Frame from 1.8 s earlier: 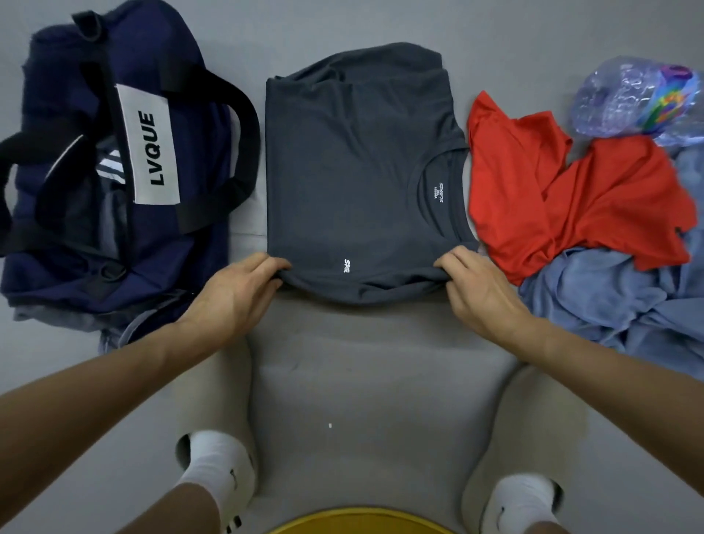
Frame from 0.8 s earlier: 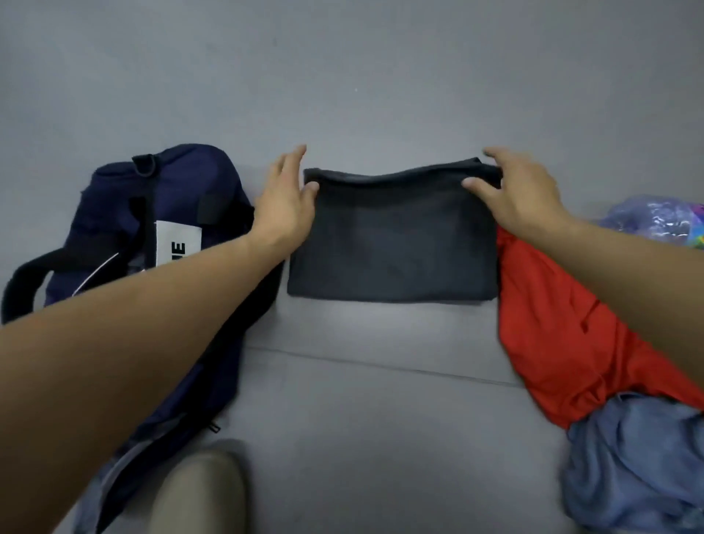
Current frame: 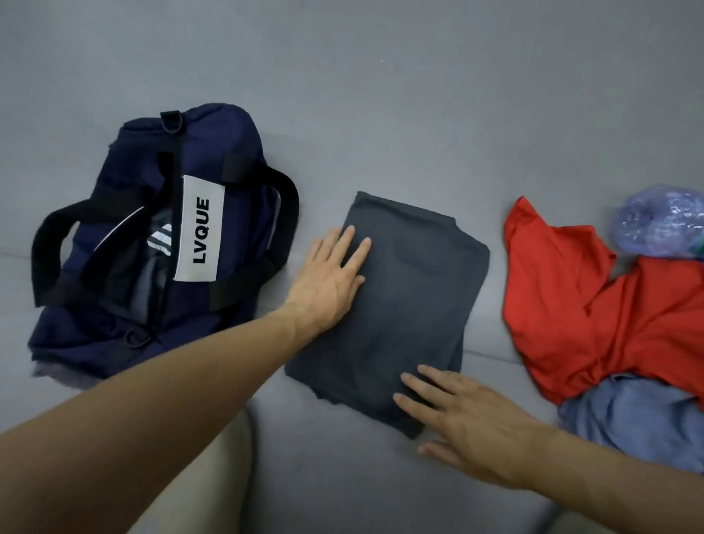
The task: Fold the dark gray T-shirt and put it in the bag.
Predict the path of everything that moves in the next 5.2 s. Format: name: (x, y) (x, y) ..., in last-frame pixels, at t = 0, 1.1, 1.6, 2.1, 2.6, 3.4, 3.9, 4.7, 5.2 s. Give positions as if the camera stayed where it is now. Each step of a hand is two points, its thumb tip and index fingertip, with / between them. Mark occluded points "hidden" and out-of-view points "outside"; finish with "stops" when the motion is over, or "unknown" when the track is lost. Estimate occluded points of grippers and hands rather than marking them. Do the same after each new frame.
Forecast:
dark gray T-shirt: (391, 308) (426, 270) (421, 269) (416, 285) (410, 290) (414, 288) (412, 283) (409, 301) (401, 305)
left hand: (359, 275)/(362, 238) (352, 351)/(364, 325) (342, 338)/(348, 329) (362, 304)/(365, 286) (366, 287)/(364, 276) (366, 312)/(388, 299) (355, 333)/(375, 289) (361, 311)/(371, 297) (360, 296)/(359, 294)
right hand: (424, 446)/(406, 397) (464, 372)/(439, 344) (454, 357)/(452, 340) (466, 345)/(451, 318) (438, 372)/(446, 307) (470, 320)/(460, 300) (459, 351)/(446, 309) (449, 347)/(444, 308) (447, 331)/(441, 317)

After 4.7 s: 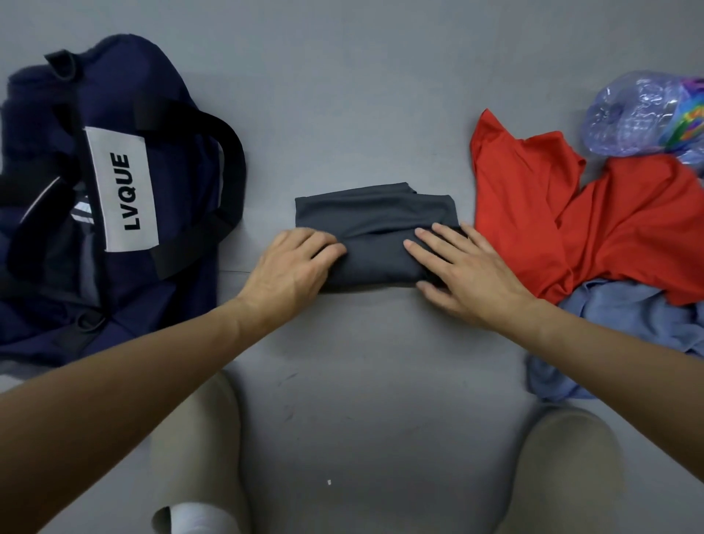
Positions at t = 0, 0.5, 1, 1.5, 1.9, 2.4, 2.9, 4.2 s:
dark gray T-shirt: (376, 240) (368, 245) (369, 264) (366, 270) (381, 243) (37, 179) (2, 241) (125, 246)
navy duffel bag: (104, 207) (104, 207) (104, 207) (104, 207) (104, 207) (104, 207) (118, 235) (114, 225)
left hand: (327, 258)/(336, 242) (323, 242)/(322, 241) (347, 288)/(359, 254) (337, 277)/(356, 230) (332, 225)/(340, 179) outside/(22, 119) (18, 244)/outside (124, 260)/(129, 240)
right hand: (422, 281)/(414, 243) (417, 264)/(411, 252) (412, 270)/(378, 222) (368, 278)/(366, 230) (362, 215)/(359, 148) outside outside (144, 218)/(90, 157)

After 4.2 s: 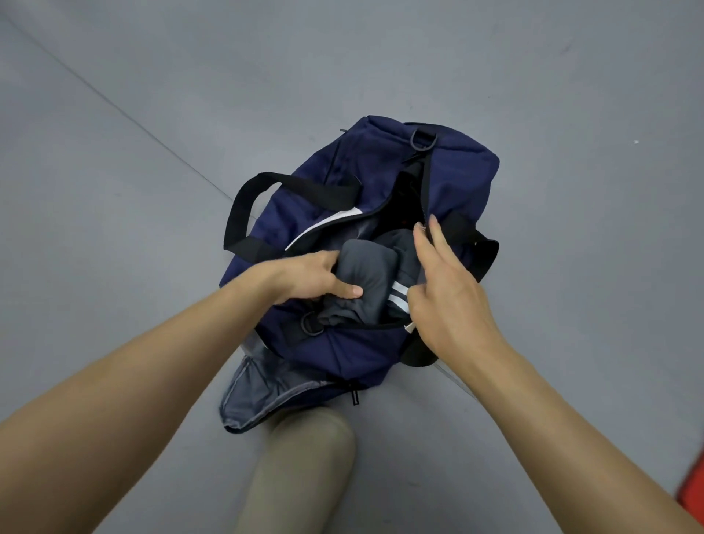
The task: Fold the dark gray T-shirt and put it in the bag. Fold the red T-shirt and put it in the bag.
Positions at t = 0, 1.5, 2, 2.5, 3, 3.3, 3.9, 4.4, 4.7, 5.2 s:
dark gray T-shirt: (363, 281) (408, 334) (429, 308) (429, 323) (422, 326) (421, 301) hidden hidden hidden hidden
red T-shirt: (694, 493) (694, 493) (694, 493) (694, 493) (694, 493) (694, 493) (694, 493) (694, 493) outside hidden
navy duffel bag: (357, 253) (379, 266) (377, 266) (383, 264) (378, 264) (379, 266) (368, 257) stops
left hand: (361, 296)/(363, 273) (414, 348)/(405, 321) (438, 327)/(418, 307) (443, 324)/(451, 225) (454, 316)/(458, 243) (427, 320)/(416, 260) outside outside outside unknown
right hand: (422, 291)/(417, 223) (416, 283)/(420, 238) (460, 305)/(475, 256) (458, 308)/(468, 244) (449, 322)/(469, 259) (434, 310)/(465, 242) outside outside outside unknown

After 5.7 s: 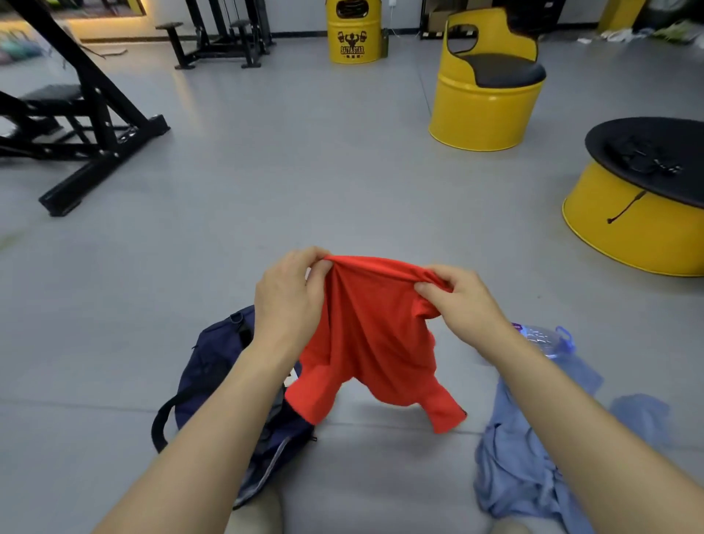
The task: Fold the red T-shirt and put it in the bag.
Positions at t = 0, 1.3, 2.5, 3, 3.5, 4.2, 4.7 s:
red T-shirt: (374, 330) (354, 349) (363, 356) (382, 356) (379, 327) (407, 259) (391, 314)
left hand: (322, 258)/(331, 259) (346, 274)/(362, 262) (386, 300)/(388, 300) (359, 321)/(376, 292) (327, 285)/(307, 301) (310, 67)/(306, 17) (285, 146)/(294, 159)
right hand: (417, 284)/(413, 291) (364, 308)/(341, 267) (372, 297)/(377, 233) (396, 288)/(391, 286) (455, 239)/(455, 238) (628, 56)/(630, 33) (526, 171)/(511, 180)

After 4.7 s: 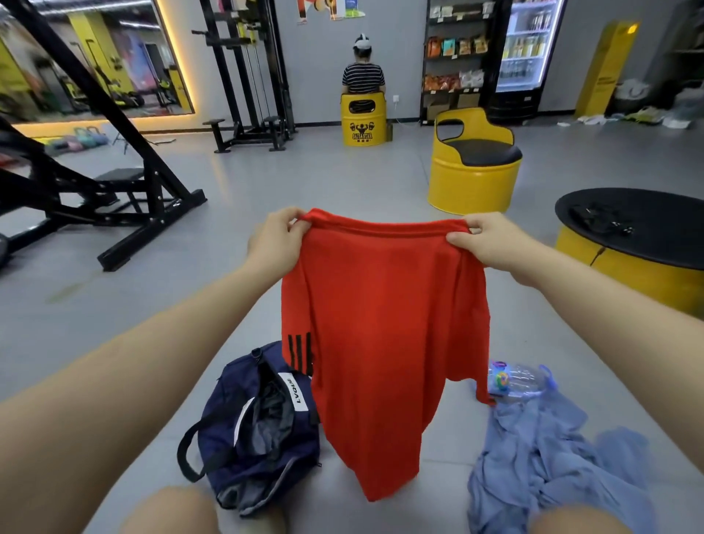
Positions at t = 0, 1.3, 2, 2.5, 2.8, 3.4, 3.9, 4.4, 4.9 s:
red T-shirt: (380, 336) (429, 370) (394, 219) (406, 354) (408, 401) (405, 409) (388, 399) (389, 414) (400, 403)
left hand: (307, 220)/(312, 227) (357, 308)/(351, 301) (329, 133)/(328, 140) (350, 389)/(368, 381) (352, 485)/(377, 484) (381, 444)/(374, 423) (390, 445)/(391, 423) outside/(434, 531) (457, 408)/(465, 393)
right hand: (447, 233)/(441, 238) (487, 291)/(489, 290) (487, 155)/(492, 151) (484, 385)/(473, 382) (474, 504)/(465, 500) (478, 442)/(483, 424) (478, 441)/(478, 428) (489, 435)/(496, 432) (494, 430)/(488, 424)

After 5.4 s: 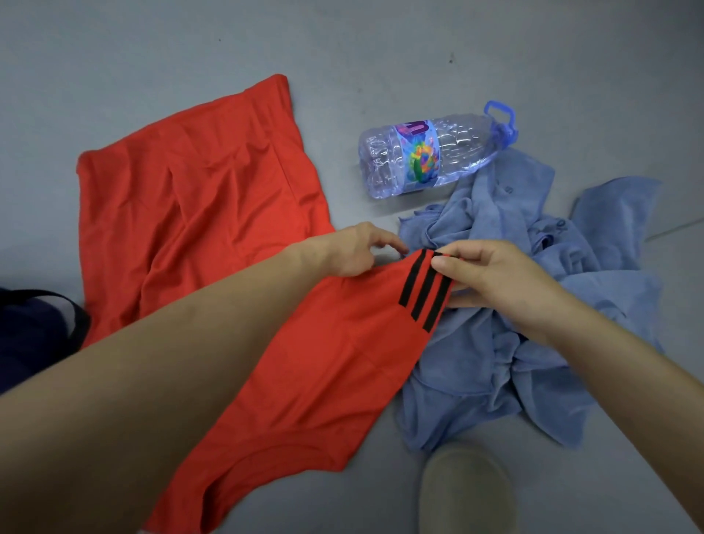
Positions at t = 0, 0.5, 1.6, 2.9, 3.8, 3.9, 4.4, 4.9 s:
red T-shirt: (231, 270) (231, 272) (248, 315) (205, 308) (202, 304) (200, 305) (163, 319) (167, 311)
navy duffel bag: (33, 336) (33, 336) (33, 336) outside outside stops
left hand: (366, 253)/(400, 251) (397, 251)/(396, 262) (347, 246)/(356, 237) (46, 445)/(32, 398) (94, 389)/(90, 371) (97, 392)/(96, 390) outside (43, 460)/(58, 421)
right hand: (434, 264)/(422, 271) (442, 285)/(419, 276) (426, 317)/(417, 312) (248, 390)/(239, 349) (116, 386)/(74, 361) (117, 384)/(78, 361) (86, 387)/(87, 355) (89, 368)/(81, 341)

